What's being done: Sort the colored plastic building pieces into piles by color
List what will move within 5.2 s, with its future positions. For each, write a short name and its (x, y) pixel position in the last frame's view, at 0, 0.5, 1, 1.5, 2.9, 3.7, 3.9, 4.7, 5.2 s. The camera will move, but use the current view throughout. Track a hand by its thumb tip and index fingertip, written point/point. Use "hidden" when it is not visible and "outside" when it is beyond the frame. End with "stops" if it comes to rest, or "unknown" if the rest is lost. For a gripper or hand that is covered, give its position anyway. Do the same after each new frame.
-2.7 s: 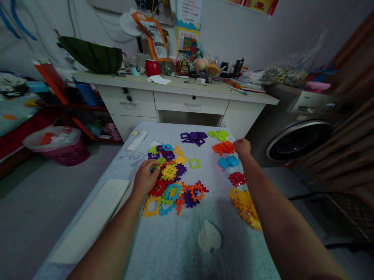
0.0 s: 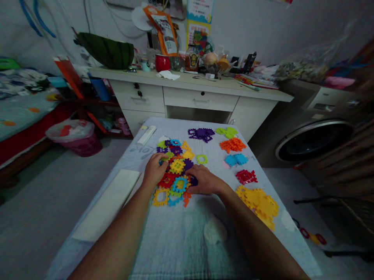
small orange piece: hidden hidden (192, 170) (204, 166) hidden hidden hidden hidden hidden
orange open frame piece: hidden hidden hidden (191, 178) (191, 178) (191, 178) (191, 177) (235, 139) hidden
purple solid square piece: (193, 181) (204, 186) stops
right hand: (187, 191)/(185, 177) (189, 181)/(189, 168) (188, 176)/(187, 165) (205, 160)/(205, 157) (193, 170)/(192, 162) (192, 179)/(187, 174) (194, 179)/(187, 173) (235, 139)/(237, 135) (241, 140)/(243, 138)

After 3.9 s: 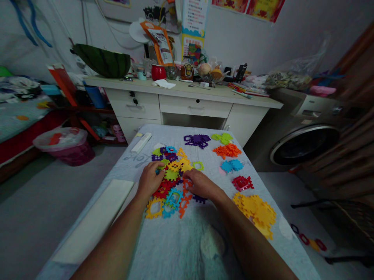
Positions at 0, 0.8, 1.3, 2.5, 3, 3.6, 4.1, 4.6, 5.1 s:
orange open frame piece: (187, 185) (230, 146) hidden hidden hidden hidden hidden hidden hidden
flat orange piece: hidden hidden hidden hidden hidden (199, 157) (234, 147) hidden hidden
right hand: (190, 187)/(183, 181) (230, 145)/(232, 141) (236, 146)/(238, 144) (175, 181)/(171, 177) (175, 164)/(172, 163) (207, 159)/(207, 159) (239, 150)/(238, 150) (221, 157)/(219, 155) (168, 220)/(162, 195)

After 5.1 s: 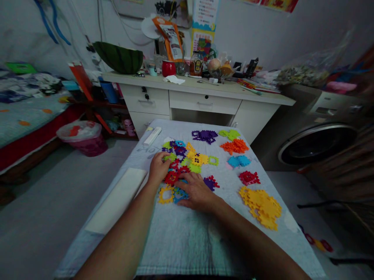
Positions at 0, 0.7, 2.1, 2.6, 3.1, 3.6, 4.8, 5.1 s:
orange triangle piece: (192, 196) (191, 198) (239, 142) (240, 142) (243, 144) (247, 148) hidden hidden
light blue frame piece: (182, 189) (186, 178) (195, 177) stops
right hand: (178, 205)/(173, 183) (193, 202)/(186, 194) (238, 143)/(241, 138) (240, 145)/(241, 142) (243, 147)/(243, 144) (251, 149)/(253, 146) unknown

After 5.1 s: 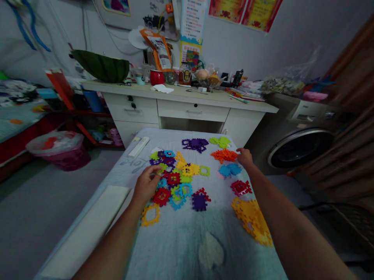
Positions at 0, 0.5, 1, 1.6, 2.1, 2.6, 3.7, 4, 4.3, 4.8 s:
yellow window piece: (188, 170) (187, 170) (193, 166) (248, 183) (259, 210) (242, 208) hidden hidden hidden hidden
red triangle piece: (203, 194) (203, 194) (203, 194) (203, 194) (203, 194) (203, 194) (208, 193) (232, 185) (230, 186) hidden
right hand: (238, 156)/(235, 152) (193, 169)/(190, 162) (190, 170)/(189, 161) (245, 190)/(242, 175) (253, 208)/(249, 195) (240, 209)/(236, 203) (215, 197)/(210, 189) (236, 189)/(231, 180) (232, 189)/(229, 177) (183, 206)/(179, 192)

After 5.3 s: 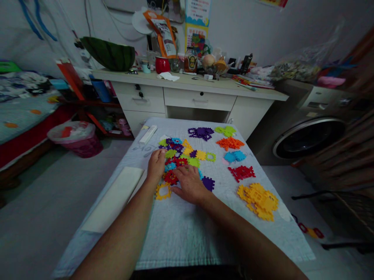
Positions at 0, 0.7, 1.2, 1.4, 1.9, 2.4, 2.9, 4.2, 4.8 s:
red square cutout piece: (171, 177) (237, 169) hidden hidden hidden hidden hidden hidden hidden
red square cutout piece: (181, 163) (181, 163) (181, 163) (181, 163) (181, 164) (246, 165) (250, 169) hidden hidden
small red piece: hidden hidden hidden hidden hidden (174, 160) (174, 160) (180, 162) (236, 171)
left hand: (163, 151)/(167, 151) (169, 153)/(171, 152) (168, 152)/(169, 152) (165, 151)/(168, 151) (168, 153)/(169, 152) (170, 157)/(171, 153) (170, 157)/(171, 153) (169, 152)/(171, 151) (174, 157)/(174, 154)
right hand: (172, 188)/(172, 174) (235, 172)/(233, 164) (223, 171)/(221, 163) (192, 177)/(188, 169) (186, 168)/(182, 159) (243, 169)/(243, 160) (253, 172)/(252, 167) (186, 161)/(183, 160) (240, 171)/(238, 171)

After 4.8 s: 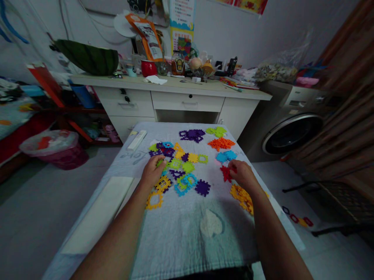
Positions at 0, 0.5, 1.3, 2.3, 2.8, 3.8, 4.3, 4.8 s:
red toothed piece: hidden hidden hidden hidden (167, 147) (241, 162) (242, 167) (243, 168)
small light blue cutout piece: (168, 145) (168, 145) (168, 145) (165, 147) (169, 149) (179, 153) stops
left hand: (165, 162)/(165, 159) (165, 161)/(165, 158) (158, 158)/(159, 155) (159, 160)/(157, 153) (161, 162)/(159, 153) (163, 163)/(164, 159) stops
right hand: (232, 170)/(229, 170) (201, 165)/(197, 158) (178, 159)/(174, 154) (167, 149)/(165, 147) (167, 150)/(167, 147) (242, 159)/(243, 160) (247, 165)/(247, 168) (248, 163)/(245, 163)

